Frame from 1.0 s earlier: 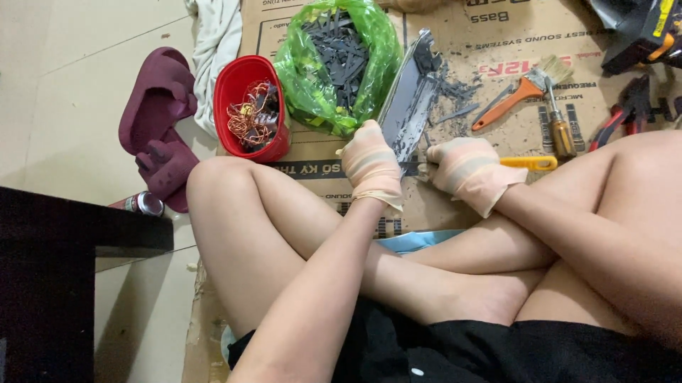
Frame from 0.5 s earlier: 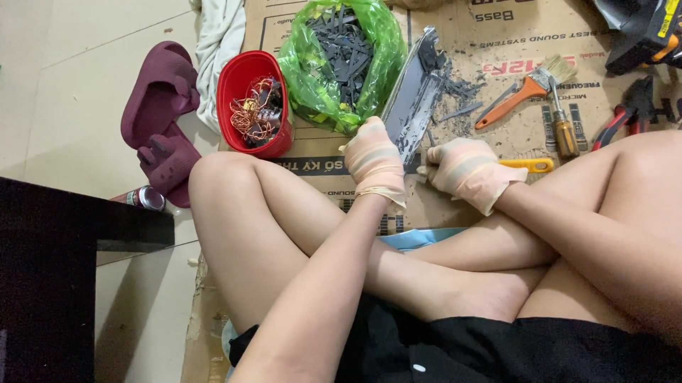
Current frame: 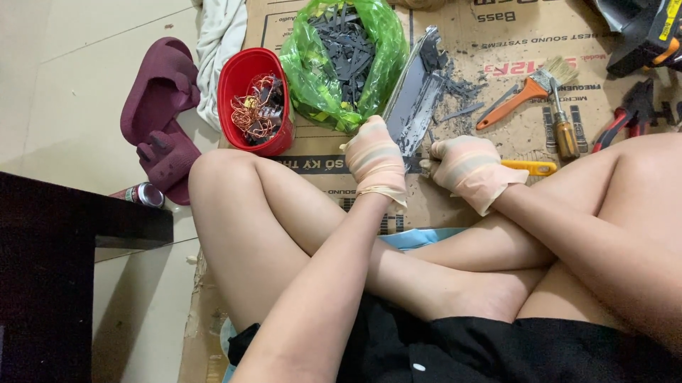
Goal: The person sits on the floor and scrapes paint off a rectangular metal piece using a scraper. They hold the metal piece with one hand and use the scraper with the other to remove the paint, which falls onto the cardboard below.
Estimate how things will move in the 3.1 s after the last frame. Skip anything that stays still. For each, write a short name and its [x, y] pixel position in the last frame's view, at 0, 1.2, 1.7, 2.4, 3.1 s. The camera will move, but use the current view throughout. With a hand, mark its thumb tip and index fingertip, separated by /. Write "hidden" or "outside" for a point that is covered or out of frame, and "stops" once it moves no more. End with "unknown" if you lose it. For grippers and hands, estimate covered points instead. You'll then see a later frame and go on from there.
scraper with yellow handle: [483, 167] [495, 159] [490, 163] [487, 166] [501, 156]
right hand: [430, 165]/[435, 164] [438, 156]/[442, 154] [432, 168]/[436, 165] [436, 169]/[434, 164] [443, 159]/[443, 152]

